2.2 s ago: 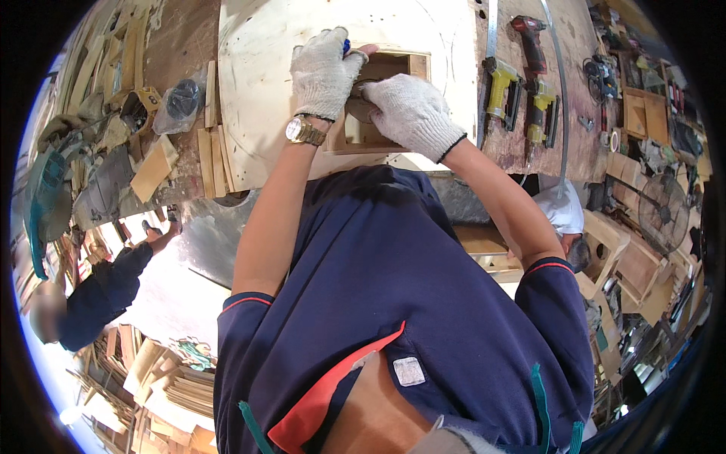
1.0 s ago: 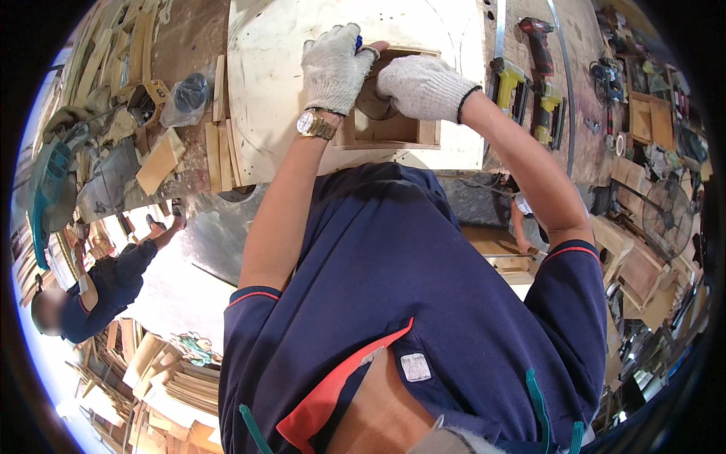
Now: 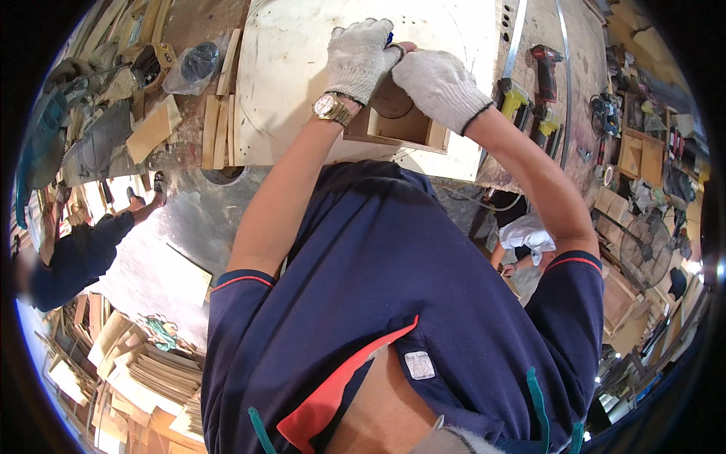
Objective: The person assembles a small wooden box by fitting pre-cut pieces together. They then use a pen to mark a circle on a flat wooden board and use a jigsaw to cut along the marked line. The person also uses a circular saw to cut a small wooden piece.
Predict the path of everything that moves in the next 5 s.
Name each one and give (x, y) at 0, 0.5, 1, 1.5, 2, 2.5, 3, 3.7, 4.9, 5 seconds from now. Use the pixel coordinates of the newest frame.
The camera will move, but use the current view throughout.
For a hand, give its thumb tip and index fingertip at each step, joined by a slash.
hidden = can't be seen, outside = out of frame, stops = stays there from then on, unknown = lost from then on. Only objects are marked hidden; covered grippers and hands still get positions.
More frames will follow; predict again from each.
blue pen cap: (389, 37) (390, 38) (391, 37) (396, 37) (395, 38) (392, 39) (388, 39) (384, 40) (356, 94) (353, 94)
left hand: (407, 49)/(384, 43) (414, 46)/(379, 43) (416, 45)/(383, 41) (416, 44)/(386, 39) (417, 46)/(387, 43) (415, 47)/(385, 44) (410, 48)/(379, 47) (408, 47)/(375, 46) (378, 108)/(353, 89) (372, 105)/(350, 89)
right hand: (414, 83)/(409, 77) (406, 99)/(404, 90) (413, 112)/(411, 112) (424, 88)/(421, 84) (419, 117)/(419, 113) (413, 92)/(415, 89) (399, 101)/(396, 94) (415, 98)/(413, 97) (474, 121)/(470, 112) (470, 116)/(466, 108)

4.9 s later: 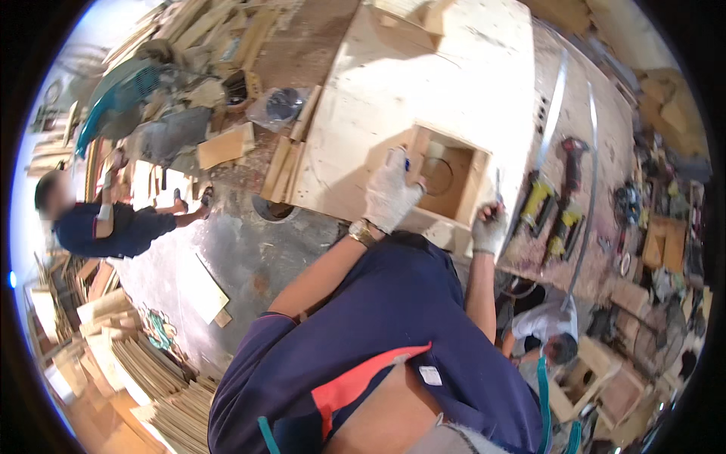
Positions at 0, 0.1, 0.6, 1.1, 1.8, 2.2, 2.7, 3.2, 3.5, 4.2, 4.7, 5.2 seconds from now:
open wooden box with round hole: (445, 174) (443, 174) (350, 91) (360, 82) stops
plywood box with drawn circle: (437, 227) (437, 227) (437, 227) (437, 227) (434, 170) (424, 190) (418, 193) (420, 192) stops
blue and white pen: (498, 193) (495, 189) (489, 184) (493, 186) (476, 120) (476, 139) (451, 133) (440, 132) (445, 132) (486, 145) (461, 163) (461, 166)
blue pen cap: (406, 165) (403, 164) (293, 105) (329, 125) (380, 162) (368, 176) hidden hidden hidden hidden hidden hidden
left hand: (421, 180)/(404, 160) (417, 176)/(402, 159) (320, 102)/(308, 104) (356, 120)/(335, 114) (398, 170)/(384, 164) (380, 178)/(366, 175) (376, 182)/(369, 177) (375, 183)/(369, 177) (370, 186)/(364, 178) stops
right hand: (503, 204)/(500, 197) (500, 200)/(497, 192) (495, 198)/(492, 189) (498, 200)/(496, 191) (474, 136)/(471, 137) (472, 155)/(471, 158) (452, 152)/(455, 148) (447, 153)/(450, 152) (450, 152)/(452, 154) (468, 153)/(477, 138) (472, 161)/(459, 157) (473, 161)/(459, 163)

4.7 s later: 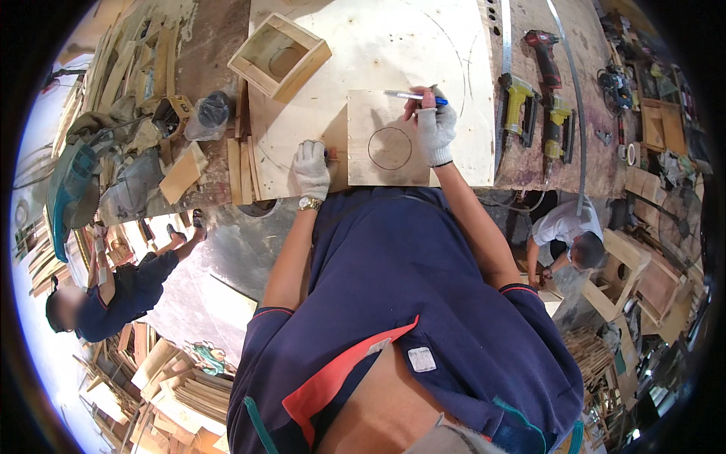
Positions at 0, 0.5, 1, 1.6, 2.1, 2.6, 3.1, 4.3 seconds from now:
blue and white pen: (416, 96) (419, 100) (433, 109) (473, 118) (480, 117) stops
left hand: (332, 152)/(322, 146) (333, 152)/(323, 147) (333, 153)/(323, 151) (337, 149)/(330, 146) (336, 145)/(329, 147) (338, 147)/(331, 148) (341, 149)/(333, 153) (337, 138)/(333, 139)
right hand: (427, 91)/(414, 91) (429, 90)/(416, 97) (456, 95)/(438, 106) (488, 100)/(480, 105) stops

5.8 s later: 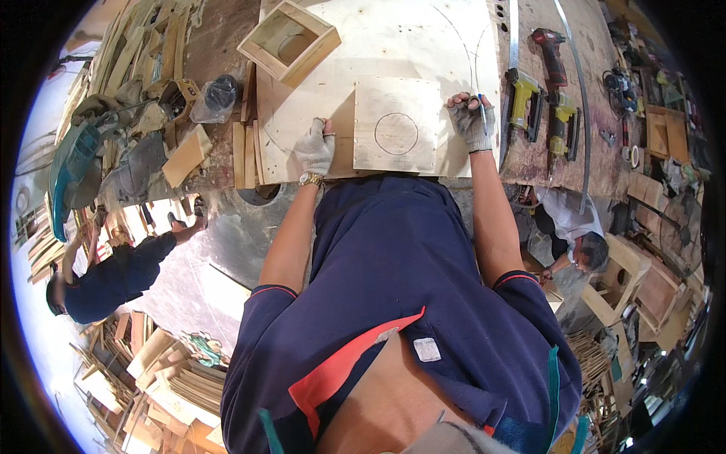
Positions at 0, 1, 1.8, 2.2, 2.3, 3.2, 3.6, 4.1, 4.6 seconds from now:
plywood box with drawn circle: (396, 125) (396, 125) (400, 97) (398, 96) (398, 96) (398, 96) (398, 96) (404, 87) (416, 87)
blue and white pen: (481, 109) (458, 123) (454, 112) (477, 109) (482, 119) (400, 128) (438, 103) hidden hidden
blue pen cap: hidden (331, 146) hidden hidden hidden (364, 134) (403, 117) hidden hidden
left hand: (330, 122)/(325, 125) (353, 153)/(343, 128) (369, 123)/(345, 126) (352, 142)/(341, 132) (328, 126)/(328, 122) (355, 125)/(372, 127) (398, 137)/(387, 112) (388, 135)/(374, 100) (406, 104)/(380, 74)
right hand: (484, 96)/(475, 107) (454, 110)/(440, 112) (448, 116)/(438, 122) (469, 108)/(459, 101) (489, 105)/(477, 99) (400, 125)/(392, 129) (460, 89)/(448, 90) unknown

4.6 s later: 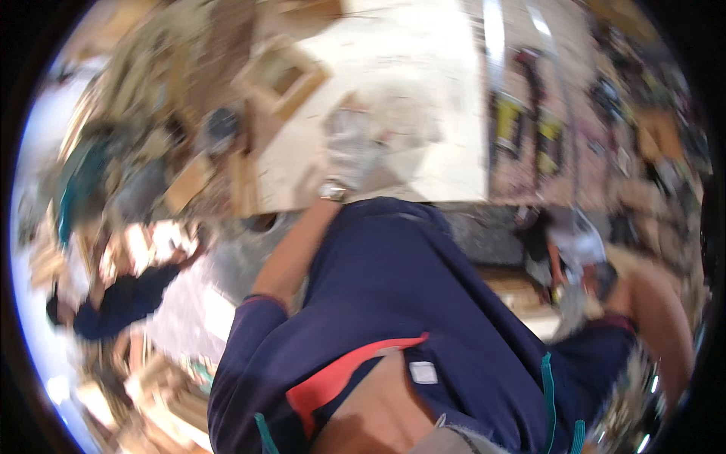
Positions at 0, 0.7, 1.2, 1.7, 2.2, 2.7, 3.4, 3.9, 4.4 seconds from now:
yellow nail gun: (550, 142) (550, 142) (552, 133) (474, 159) (464, 162) (445, 163) (419, 166) (533, 154) (537, 142)
left hand: (392, 133)/(367, 105) (400, 83)/(382, 65) (404, 81)/(383, 65) (416, 89)/(387, 65) (418, 89)/(388, 64) (419, 89)/(388, 63) (421, 87)/(390, 63) (398, 77)/(370, 54) (390, 161)/(366, 135)

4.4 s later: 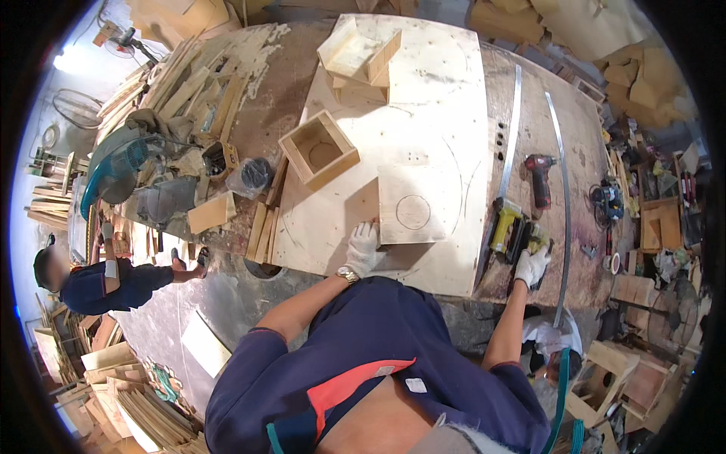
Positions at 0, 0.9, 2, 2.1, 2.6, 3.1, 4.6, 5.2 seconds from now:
plywood box with drawn circle: (411, 204) (449, 117) (449, 117) (449, 117) (449, 117) (449, 117) (449, 117) hidden
U-shaped plywood assembly: (358, 53) (364, 50) (369, 227) (370, 226) (378, 219) (378, 221) (378, 221) hidden
small rectangular plywood piece: (210, 213) (210, 213) (210, 213) (210, 213) (210, 213) (210, 213) (229, 278) (184, 193)
left hand: (394, 248)/(378, 221) (379, 62)/(366, 65) (384, 278)/(383, 254) (382, 275)/(381, 252) (329, 241)/(327, 235) (223, 220)/(227, 223) (203, 304)/(196, 280) (165, 213)/(161, 199)
right hand: (527, 249)/(546, 241) (418, 245)/(436, 226) (448, 240)/(458, 227) (446, 241)/(456, 227) (416, 237)/(425, 216) (442, 203)/(457, 181) (216, 291)/(223, 287) (92, 183)/(104, 170)

